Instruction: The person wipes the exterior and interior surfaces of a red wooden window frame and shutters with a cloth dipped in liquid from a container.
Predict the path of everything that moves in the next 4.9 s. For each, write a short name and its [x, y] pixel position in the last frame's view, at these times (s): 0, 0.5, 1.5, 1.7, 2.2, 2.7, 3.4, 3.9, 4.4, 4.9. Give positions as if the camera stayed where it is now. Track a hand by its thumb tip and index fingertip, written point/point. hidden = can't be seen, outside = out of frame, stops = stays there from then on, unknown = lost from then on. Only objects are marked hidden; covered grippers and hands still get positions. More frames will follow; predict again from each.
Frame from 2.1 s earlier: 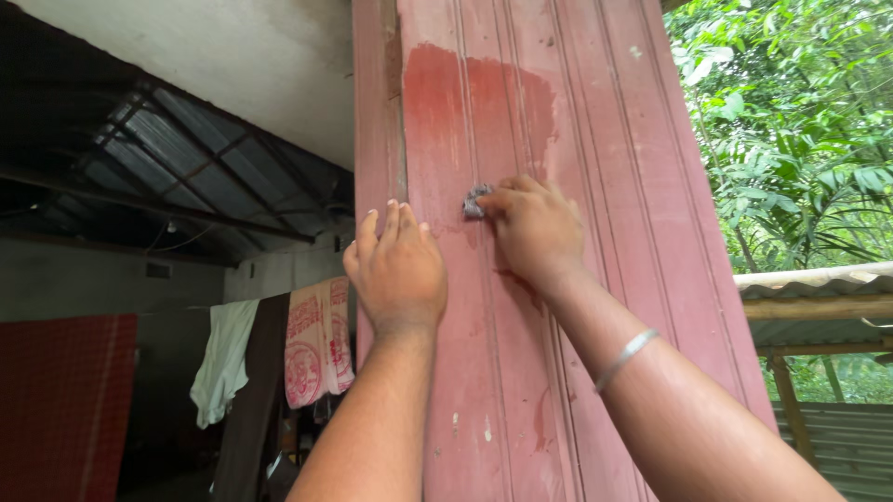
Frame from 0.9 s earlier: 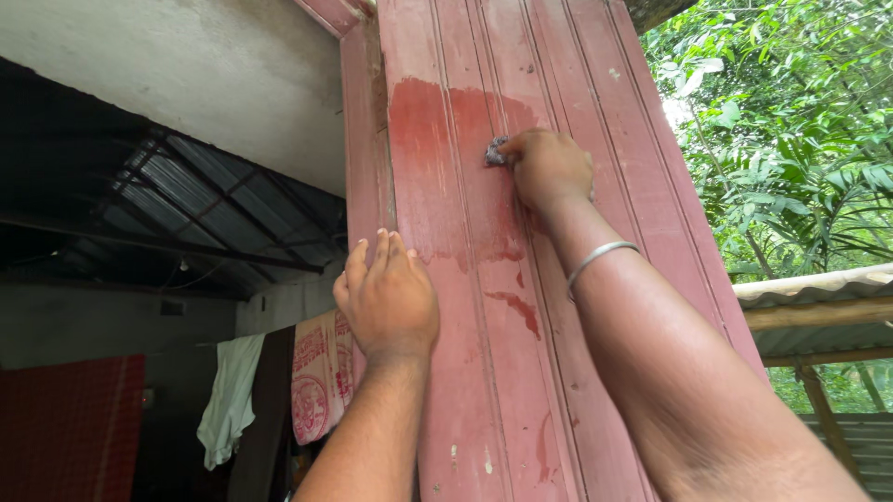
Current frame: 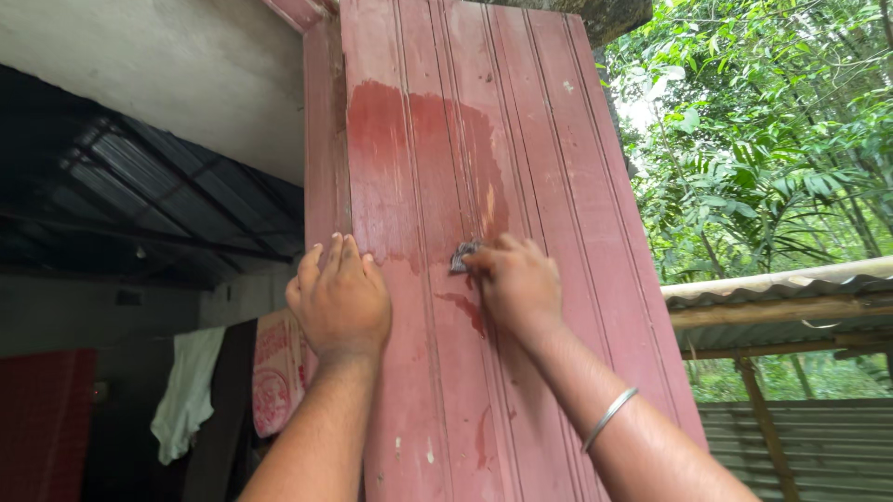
small grey-purple cloth: [465, 258] [465, 291] [437, 300] [431, 270] [419, 281] [409, 282] [392, 300] [375, 297] [361, 264] [367, 308]
left hand: [368, 260]/[345, 237] [375, 305]/[354, 280] [372, 311]/[353, 284] [373, 312]/[355, 287] [371, 313]/[358, 291] [374, 314]/[359, 291] [375, 315]/[363, 294] [374, 320]/[364, 297] [370, 321]/[362, 301] [366, 329]/[352, 308]
right hand: [479, 270]/[468, 262] [478, 302]/[470, 293] [453, 309]/[440, 303] [449, 276]/[435, 272] [439, 287]/[423, 283] [429, 291]/[414, 285] [412, 314]/[396, 306] [394, 312]/[383, 303] [384, 282]/[370, 279] [389, 321]/[374, 317]

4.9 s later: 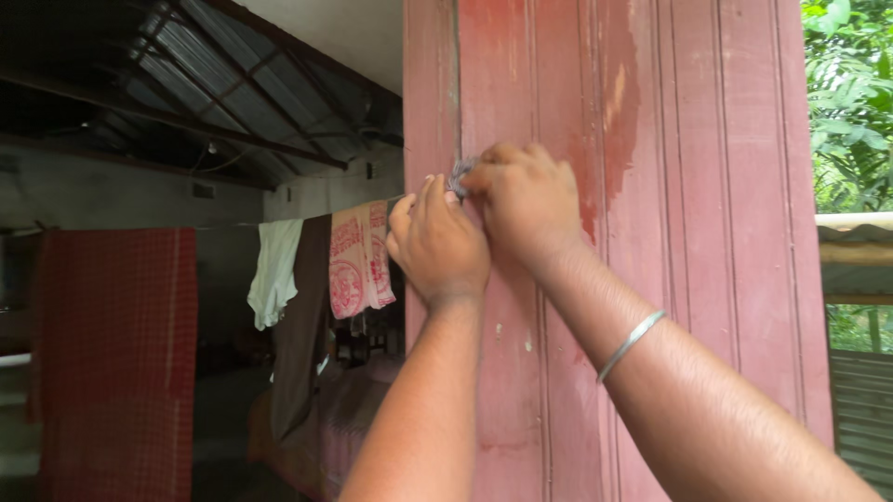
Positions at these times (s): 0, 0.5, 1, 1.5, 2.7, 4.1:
small grey-purple cloth: [460, 177] [479, 173] [502, 198] [521, 219] [549, 221] [540, 261]
left hand: [455, 201]/[440, 178] [457, 215]/[445, 193] [461, 220]/[451, 199] [456, 222]/[449, 202] [512, 224]/[511, 210] [474, 268]/[468, 259]
right hand: [482, 194]/[466, 188] [499, 197]/[485, 185] [518, 216]/[503, 208] [542, 233]/[525, 225] [560, 234]/[553, 226] [554, 274]/[541, 267]

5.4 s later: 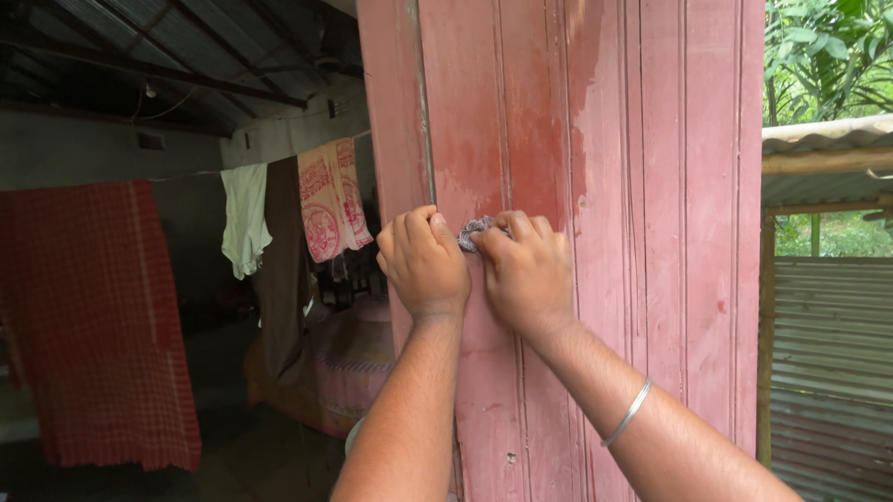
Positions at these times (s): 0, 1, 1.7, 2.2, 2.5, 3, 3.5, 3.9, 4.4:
small grey-purple cloth: [474, 233] [443, 201] [442, 227] [438, 246] [439, 250] [460, 260] [488, 250] [487, 245] [496, 271]
left hand: [440, 220]/[433, 210] [437, 228]/[434, 218] [430, 236]/[432, 229] [426, 211]/[429, 221] [430, 222]/[428, 223] [438, 256]/[427, 241] [438, 275]/[434, 269] [434, 275]/[429, 275] [438, 282]/[433, 284]
right hand: [484, 244]/[478, 238] [458, 209]/[449, 204] [457, 241]/[451, 235] [455, 259]/[442, 253] [457, 267]/[441, 261] [474, 277]/[463, 268] [500, 268]/[491, 260] [497, 262]/[491, 251] [505, 295]/[495, 270]

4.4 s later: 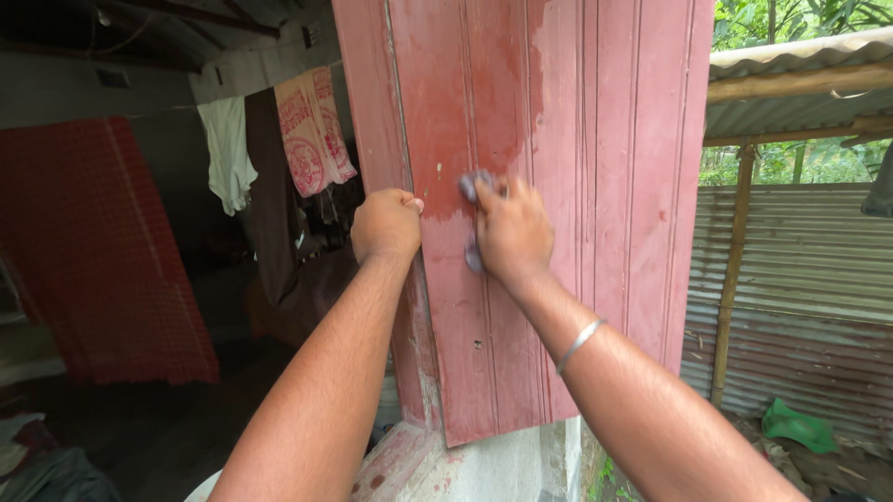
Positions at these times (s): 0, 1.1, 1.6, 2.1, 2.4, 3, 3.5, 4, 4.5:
small grey-purple cloth: [476, 187] [439, 209] [431, 226] [425, 243] [436, 235] [440, 241] [465, 219] [479, 209] [506, 193]
left hand: [419, 200]/[415, 203] [420, 202]/[415, 204] [425, 207]/[423, 209] [424, 200]/[421, 204] [424, 212]/[419, 217] [421, 221]/[409, 223] [417, 218]/[411, 225] stops
right hand: [485, 210]/[475, 187] [451, 225]/[437, 216] [447, 243]/[433, 234] [440, 254]/[429, 247] [445, 250]/[436, 244] [455, 255]/[444, 247] [483, 238]/[470, 225] [490, 227]/[485, 215] [516, 206]/[508, 197]

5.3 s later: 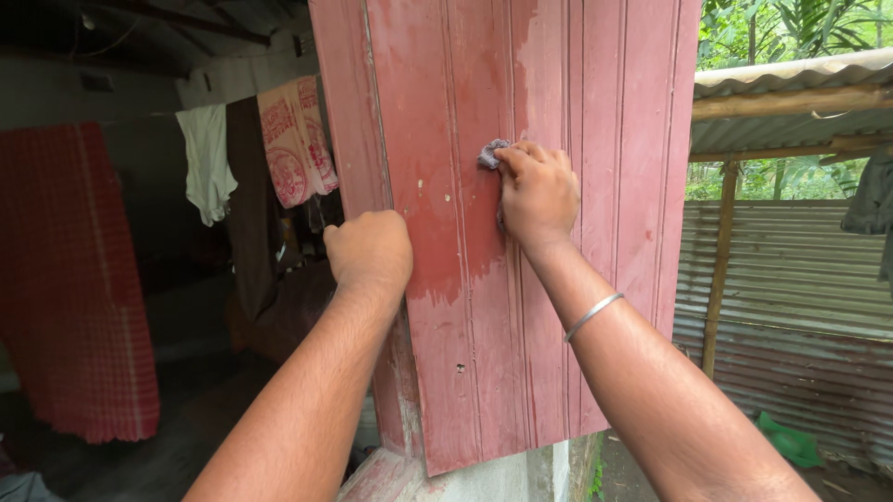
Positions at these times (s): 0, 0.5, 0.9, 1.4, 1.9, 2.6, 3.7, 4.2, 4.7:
small grey-purple cloth: [493, 155] [499, 228] [501, 267] [495, 276] [479, 281] [469, 270] [456, 294] [440, 300] [427, 312]
left hand: [385, 241]/[388, 247] [389, 245]/[390, 252] [411, 251]/[397, 262] [412, 259]/[399, 268] [413, 257]/[401, 273] [415, 265]/[400, 276] [417, 270]/[410, 278] [416, 276]/[410, 281] [414, 280]/[409, 282]
right hand: [504, 168]/[497, 157] [511, 237]/[504, 230] [512, 276]/[506, 268] [505, 286]/[498, 276] [490, 289]/[482, 280] [478, 285]/[472, 275] [468, 307]/[461, 297] [452, 315]/[444, 303] [441, 323]/[429, 314]

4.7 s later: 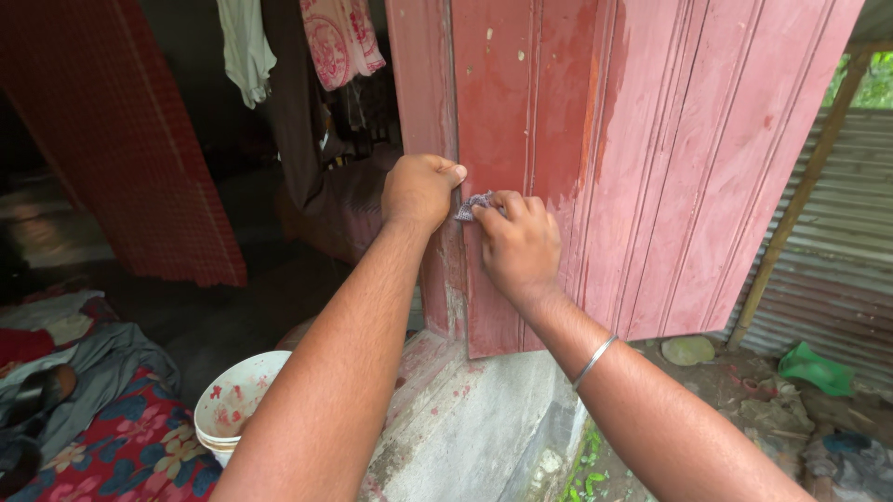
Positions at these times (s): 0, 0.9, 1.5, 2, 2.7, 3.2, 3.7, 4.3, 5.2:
small grey-purple cloth: [473, 208] [467, 229] [480, 232] [501, 215] [516, 180] [513, 179] [507, 206] [497, 235] [484, 268]
left hand: [461, 173]/[455, 175] [469, 171]/[462, 177] [469, 198]/[461, 203] [469, 202]/[456, 211] [464, 204]/[451, 210] [463, 203]/[453, 211] [468, 203]/[458, 211] [464, 216]/[457, 218] [476, 232]/[469, 244]
right hand: [486, 220]/[475, 210] [483, 239]/[471, 226] [499, 243]/[487, 235] [521, 223]/[513, 215] [530, 194]/[522, 183] [530, 199]/[518, 185] [519, 232]/[510, 208] [512, 247]/[498, 230] [497, 285]/[484, 267]

